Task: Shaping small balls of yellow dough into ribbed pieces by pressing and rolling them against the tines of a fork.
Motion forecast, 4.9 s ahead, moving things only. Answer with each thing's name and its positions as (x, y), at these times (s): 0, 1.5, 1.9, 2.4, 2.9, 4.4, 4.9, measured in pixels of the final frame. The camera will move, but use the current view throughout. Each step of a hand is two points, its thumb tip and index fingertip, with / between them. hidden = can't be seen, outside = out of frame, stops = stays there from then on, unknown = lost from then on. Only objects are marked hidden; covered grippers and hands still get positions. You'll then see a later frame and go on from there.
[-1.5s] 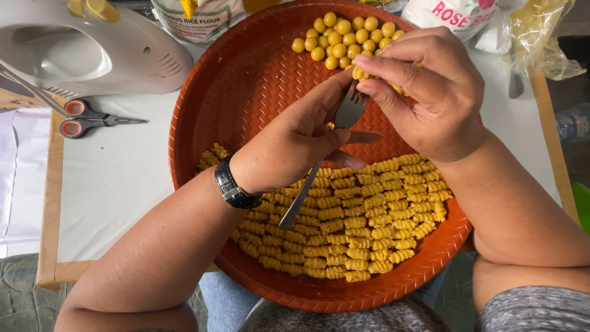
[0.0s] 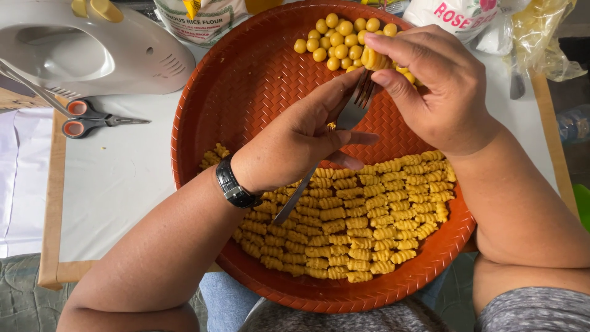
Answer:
metal fork: (326, 148) (269, 90) (270, 92) (266, 91) (286, 108) (298, 121) (296, 127)
yellow dough piece: (374, 58) (269, 162) (268, 162) (268, 164) hidden hidden hidden
yellow dough piece: hidden hidden hidden hidden hidden (373, 28) (330, 80)
left hand: (351, 136)/(365, 69) (270, 42)/outside (271, 43)/(261, 3) (269, 49)/outside (305, 67)/(321, 37) (331, 93)/(341, 68) (333, 93)/(351, 68)
right hand: (375, 70)/(373, 37) (271, 170)/(268, 161) (271, 158)/(269, 162) (317, 80)/(304, 84) (349, 56)/(345, 46) (369, 39)/(368, 17) (342, 80)/(324, 66)

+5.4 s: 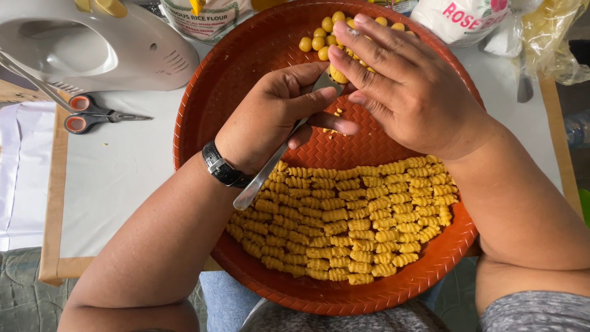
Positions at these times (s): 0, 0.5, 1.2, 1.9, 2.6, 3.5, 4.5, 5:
yellow dough piece: (338, 74) (340, 73) (339, 71) (343, 68) (341, 65) (343, 66) (346, 59) (344, 64)
left hand: (337, 91)/(358, 76) (337, 92)/(358, 64) (336, 91)/(357, 63) (337, 93)/(358, 56) (337, 87)/(357, 53) (338, 93)/(353, 44) (339, 95)/(357, 61) (339, 95)/(356, 50)
right hand: (351, 86)/(329, 54) (349, 89)/(327, 59) (354, 78)/(329, 50) (358, 81)/(340, 41) (357, 94)/(333, 56) (357, 84)/(338, 39) (351, 94)/(325, 66) (355, 87)/(333, 54)

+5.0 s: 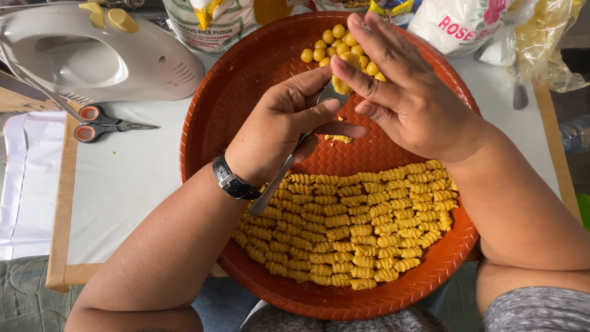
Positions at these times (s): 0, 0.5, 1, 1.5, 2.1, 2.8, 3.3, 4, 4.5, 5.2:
metal fork: (304, 135) (305, 137) (311, 136) (314, 135) (310, 130) (314, 128) (312, 128) (326, 144) stops
yellow dough piece: (345, 74) (348, 78) (355, 74) (353, 79) (347, 66) (351, 68) (346, 65) (371, 87) (371, 84) (367, 77)
left hand: (340, 104)/(356, 61) (343, 106)/(359, 62) (345, 109)/(364, 68) (348, 111)/(367, 79) (342, 102)/(360, 72) (343, 105)/(360, 75) (342, 103)/(357, 62) (352, 141)/(374, 80) (354, 137)/(374, 80) (355, 135)/(367, 74)
right hand: (355, 96)/(334, 65) (362, 102)/(345, 54) (379, 94)/(363, 36) (369, 93)/(352, 43) (390, 76)/(380, 13) (386, 78)/(373, 19) (386, 80)/(371, 19) (352, 111)/(374, 30) (361, 103)/(386, 24) (364, 95)/(375, 79)

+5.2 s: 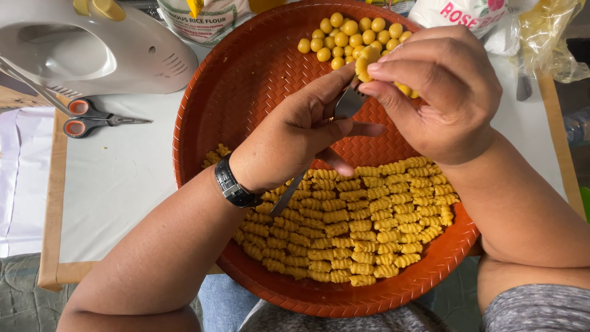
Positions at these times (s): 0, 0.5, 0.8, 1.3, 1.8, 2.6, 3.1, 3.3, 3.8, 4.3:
yellow dough piece: (367, 65) (367, 64) (368, 64) (367, 62) (368, 62) (367, 64) (370, 61) (377, 59) (377, 59) (379, 53)
right hand: (364, 85)/(375, 67) (368, 76)/(369, 68) (368, 76)/(372, 71) (371, 72)/(378, 56) (369, 73)/(377, 65) (371, 88)/(372, 49) (378, 72)/(378, 45) (382, 73)/(386, 30) (373, 79)/(388, 31) (379, 62)/(383, 40)

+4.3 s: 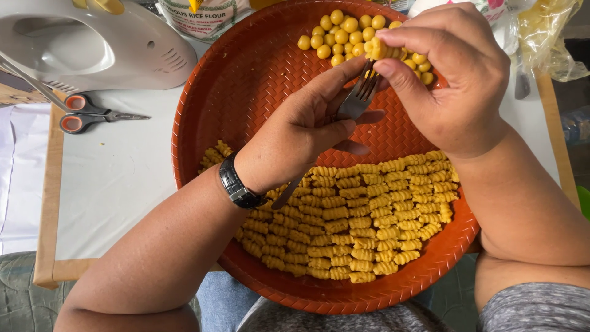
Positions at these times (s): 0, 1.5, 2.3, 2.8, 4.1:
metal fork: (329, 136) (257, 86) (259, 88) (272, 93) (296, 125)
yellow dough piece: (382, 49) (277, 131) hidden hidden hidden
left hand: (353, 128)/(365, 59) (260, 29)/(258, 14) (266, 34)/(260, 14) (286, 45)/(297, 6) (330, 81)/(348, 50)
right hand: (382, 57)/(385, 35) (273, 143)/(280, 139) (270, 129)/(287, 139) (373, 35)/(358, 36) (350, 69)/(325, 52)

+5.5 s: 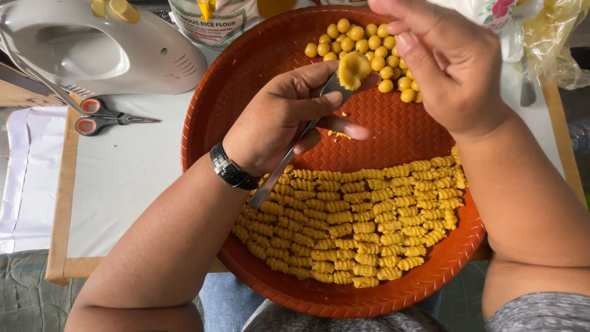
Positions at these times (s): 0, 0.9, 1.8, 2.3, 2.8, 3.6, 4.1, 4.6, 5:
yellow dough piece: (353, 70) (353, 87) (355, 80) (354, 80) (355, 82) (355, 81) (356, 81) (354, 68) (352, 69)
left hand: (343, 100)/(368, 71) (349, 106)/(369, 84) (346, 107)/(365, 76) (345, 106)/(366, 77) (346, 108)/(366, 79) (345, 108)/(365, 77) (346, 108)/(365, 78) (342, 98)/(365, 63) (345, 100)/(365, 59)
right hand: (399, 36)/(382, 10) (341, 76)/(349, 75) unknown

